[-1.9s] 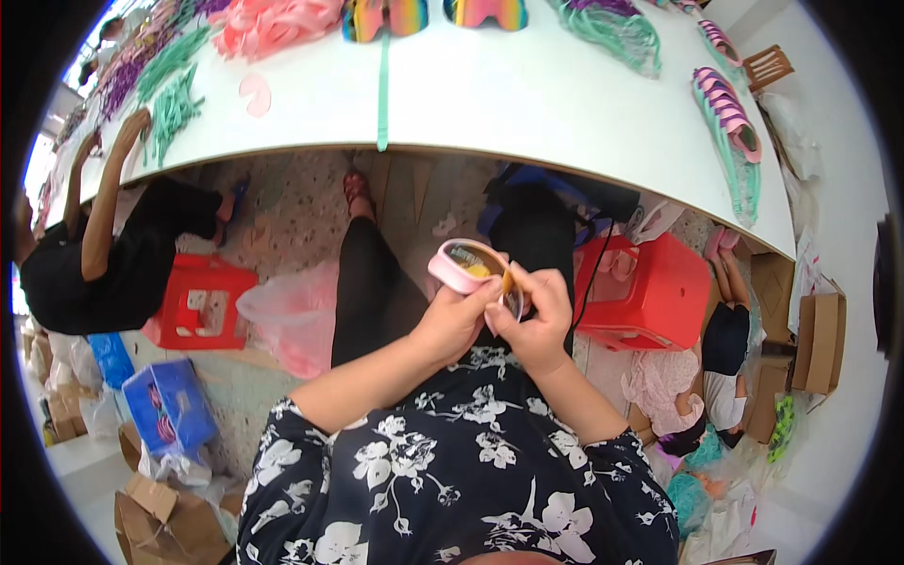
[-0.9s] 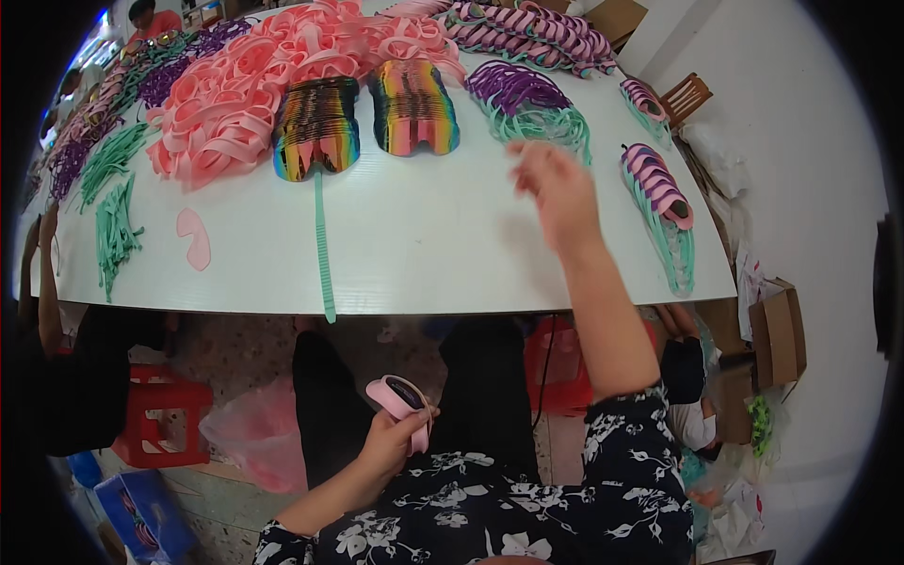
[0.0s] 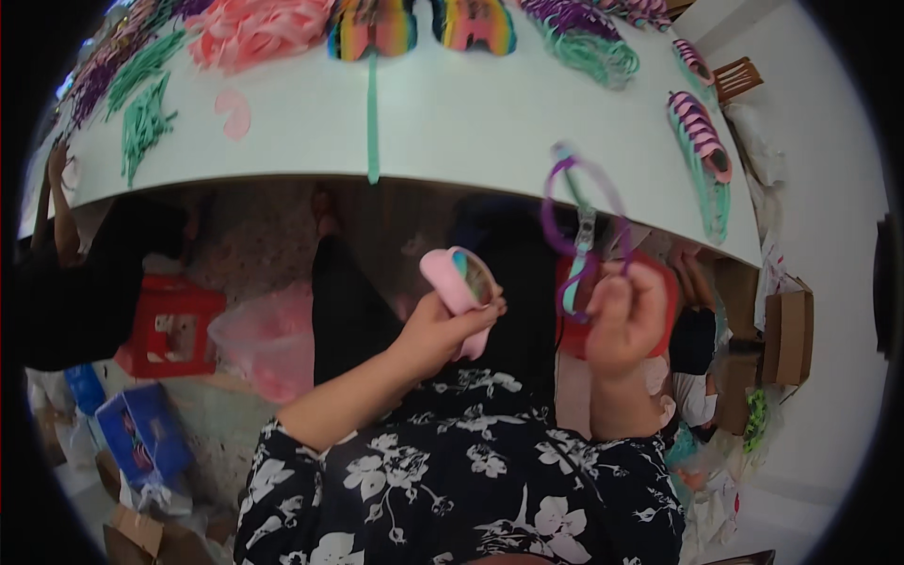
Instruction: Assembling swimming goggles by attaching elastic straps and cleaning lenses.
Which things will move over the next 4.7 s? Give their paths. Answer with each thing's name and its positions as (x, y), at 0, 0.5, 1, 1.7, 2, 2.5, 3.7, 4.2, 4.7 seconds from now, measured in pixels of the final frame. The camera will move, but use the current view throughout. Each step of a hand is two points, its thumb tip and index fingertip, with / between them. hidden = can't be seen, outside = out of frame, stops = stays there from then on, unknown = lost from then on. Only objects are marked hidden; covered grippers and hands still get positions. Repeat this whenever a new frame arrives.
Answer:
mirrored goggle lens with pink seal: (463, 290) (484, 320) (467, 312) (530, 325) (519, 324) (523, 330) (519, 342) (521, 343) (527, 335)
purple goggle frame with green strap: (583, 233) (489, 317) (468, 313) (528, 331) (520, 324) (525, 327) (522, 337) (525, 337) (529, 329)
left hand: (491, 313)/(494, 293) (505, 348)/(509, 328) (491, 338)/(485, 300) (496, 325)/(496, 280) (520, 320)/(512, 281) (524, 326)/(527, 297) (507, 330)/(506, 321) (514, 326)/(511, 322) (517, 319)/(517, 319)
right hand: (607, 279)/(607, 263) (525, 333)/(522, 312) (504, 342)/(500, 323) (548, 306)/(547, 290) (525, 302)/(523, 286) (540, 339)/(545, 325) (531, 336)/(528, 315) (540, 331)/(535, 316) (541, 315)/(537, 315)

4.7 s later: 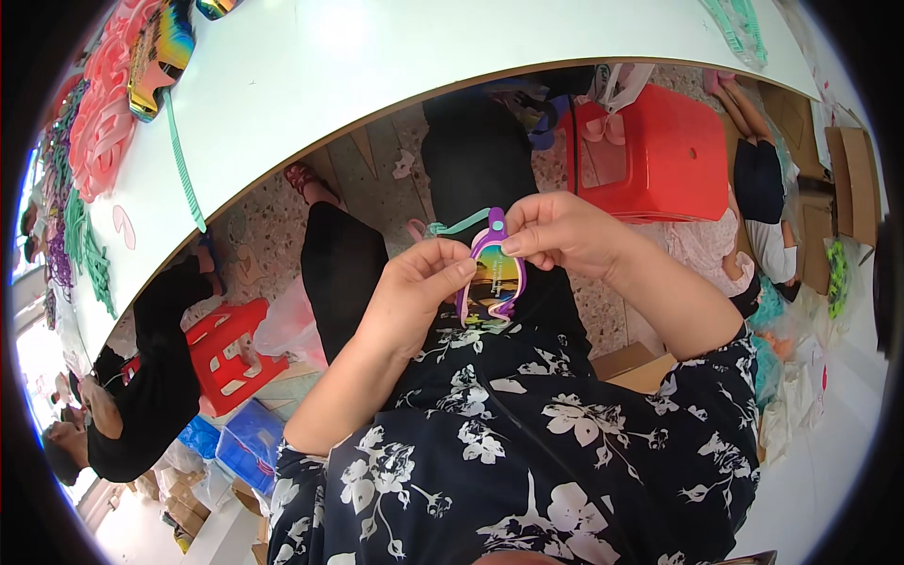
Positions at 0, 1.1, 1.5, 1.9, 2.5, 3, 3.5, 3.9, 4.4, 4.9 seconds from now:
mirrored goggle lens with pink seal: (493, 278) (491, 273) (485, 272) (486, 274) (503, 279) (457, 237) (481, 280) (501, 284) (516, 298) (518, 310)
purple goggle frame with green strap: (494, 270) (492, 268) (485, 268) (487, 270) (500, 280) (457, 239) (481, 282) (499, 281) (515, 289) (518, 297)
left hand: (470, 265)/(474, 260) (477, 290)/(456, 277) (490, 280)/(472, 223) (489, 280)/(484, 234) (511, 287)/(506, 251) (399, 260)/(399, 246) (438, 259)/(442, 243) (469, 274)/(468, 254) (500, 269)/(496, 267) (507, 287)/(504, 278)
right hand: (504, 246)/(505, 243) (495, 283)/(517, 258) (495, 295)/(514, 260) (492, 297)/(512, 267) (528, 295)/(483, 254) (488, 277)/(515, 213) (475, 330)/(507, 261) (505, 246)/(502, 241) (519, 280)/(516, 266) (525, 305)/(509, 286)

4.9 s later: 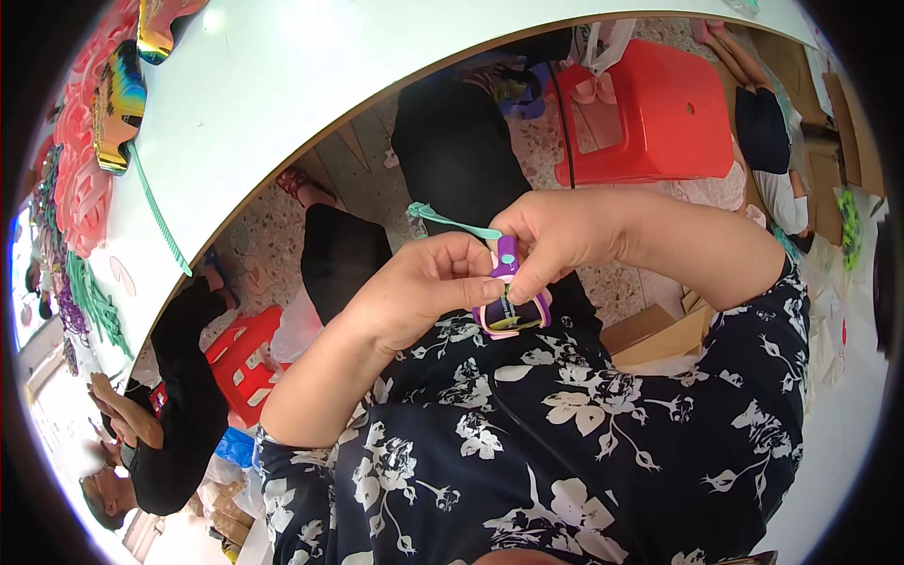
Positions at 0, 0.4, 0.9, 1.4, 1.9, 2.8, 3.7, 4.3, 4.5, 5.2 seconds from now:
mirrored goggle lens with pink seal: (511, 307) (507, 298) (505, 276) (488, 288) (459, 313) (445, 318) (454, 333) (454, 336) (452, 333) (469, 300)
purple goggle frame with green strap: (510, 292) (506, 289) (503, 273) (488, 287) (457, 315) (446, 322) (455, 335) (457, 340) (453, 337) (467, 303)
left hand: (497, 284)/(493, 274) (494, 274)/(484, 272) (473, 259)/(466, 260) (466, 291)/(464, 290) (451, 334)/(418, 315) (448, 328)/(418, 296) (447, 360)/(426, 358) (446, 379)/(416, 356) (454, 369)/(416, 327) (466, 313)/(436, 287)
right hand: (518, 301)/(500, 281) (511, 287)/(502, 263) (504, 294)/(510, 233) (489, 307)/(491, 244) (447, 316)/(414, 275) (476, 342)/(471, 317) (473, 344)/(465, 311) (486, 347)/(469, 310) (483, 341)/(463, 295) (489, 321)/(458, 276)

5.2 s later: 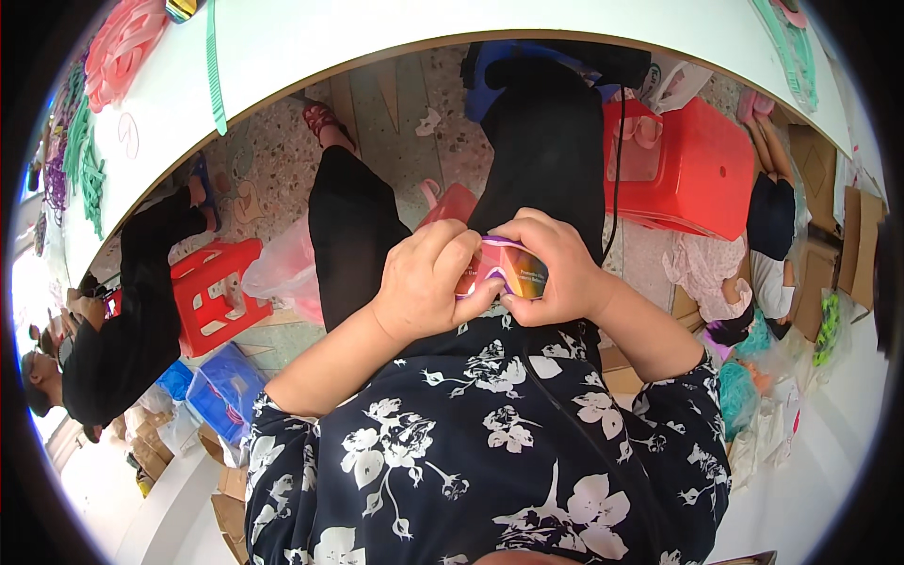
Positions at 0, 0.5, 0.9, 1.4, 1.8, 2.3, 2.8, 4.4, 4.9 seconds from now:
mirrored goggle lens with pink seal: (503, 267) (500, 255) (506, 263) (514, 280) (502, 256) (500, 255) (493, 252) (507, 259) (470, 303)
purple goggle frame with green strap: (500, 270) (496, 259) (508, 265) (516, 282) (504, 260) (495, 257) (491, 255) (504, 262) (475, 306)
left hand: (496, 279)/(478, 243) (485, 259)/(471, 233) (492, 274)/(484, 238) (492, 286)/(497, 244) (480, 258)/(476, 231) (479, 249)/(478, 228) (482, 265)/(471, 219) (489, 274)/(486, 231) (422, 272)/(450, 231)
right hand: (512, 295)/(499, 240) (497, 286)/(494, 234) (504, 284)/(500, 235) (511, 280)/(507, 255) (501, 279)/(496, 233) (489, 276)/(500, 234) (501, 285)/(497, 227) (503, 274)/(520, 230) (484, 188)/(462, 148)

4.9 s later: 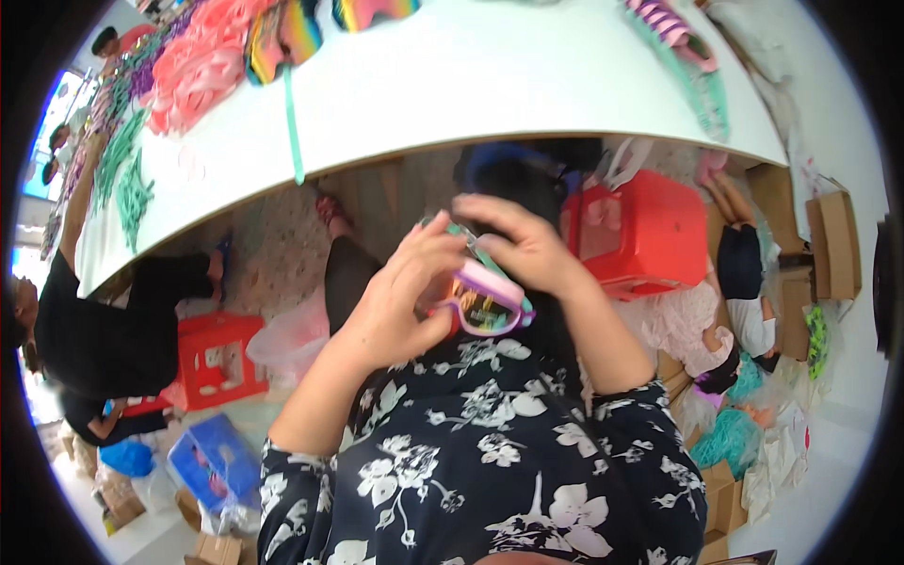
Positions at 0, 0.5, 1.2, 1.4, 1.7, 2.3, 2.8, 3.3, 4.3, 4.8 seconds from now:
mirrored goggle lens with pink seal: (477, 299) (580, 249) (689, 62) (690, 62) (671, 37) (661, 19) (672, 33) stops
purple goggle frame with green strap: (480, 308) (553, 254) (682, 75) (682, 72) (662, 45) (657, 33) (670, 48) stops
rainbow mirrored lens: hidden hidden hidden hidden hidden hidden hidden hidden (250, 64) (341, 280)
pink silicone goggle seal: hidden hidden hidden hidden hidden hidden hidden hidden (164, 57) (289, 283)
left hand: (439, 300)/(461, 262) (465, 280)/(460, 215) (459, 279)/(458, 253) (466, 281)/(465, 258) (461, 283)/(461, 263) (453, 283)/(451, 266) (421, 288)/(421, 270) (276, 244)/(272, 232) (164, 82)/(162, 82) (278, 285)/(265, 264)
right hand: (479, 245)/(464, 217) (622, 198)/(618, 185) (711, 73)/(717, 80) (689, 59)/(711, 57) (648, 39)/(693, 38) (647, 13)/(687, 23) (437, 13)/(452, 11) (301, 62)/(285, 39) (260, 67)/(256, 52) (347, 270)/(314, 267)

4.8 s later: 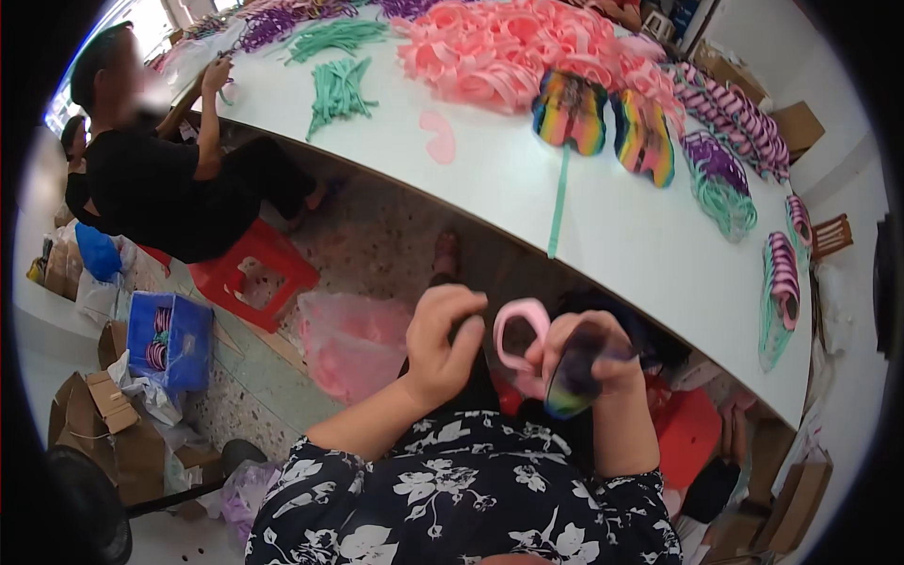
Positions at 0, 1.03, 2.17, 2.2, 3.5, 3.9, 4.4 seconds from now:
rainbow mirrored lens: (576, 373) (540, 374) (542, 375) (543, 374) (535, 385) (528, 389) (530, 393)
pink silicone goggle seal: (523, 339) (526, 355) (531, 364) (532, 363) (522, 374) (514, 378) (529, 387)
left hand: (477, 318)/(485, 295) (517, 338)/(524, 341) (520, 353)/(531, 344) (517, 357)/(530, 345) (529, 412)/(550, 363) (521, 416)/(542, 369) (518, 421)/(539, 369)
right hand: (593, 372)/(551, 344) (546, 396)/(568, 374) (546, 397)/(566, 373) (547, 396)/(567, 372) (537, 404)/(556, 382) (537, 406)/(555, 387) (555, 408)/(567, 384)

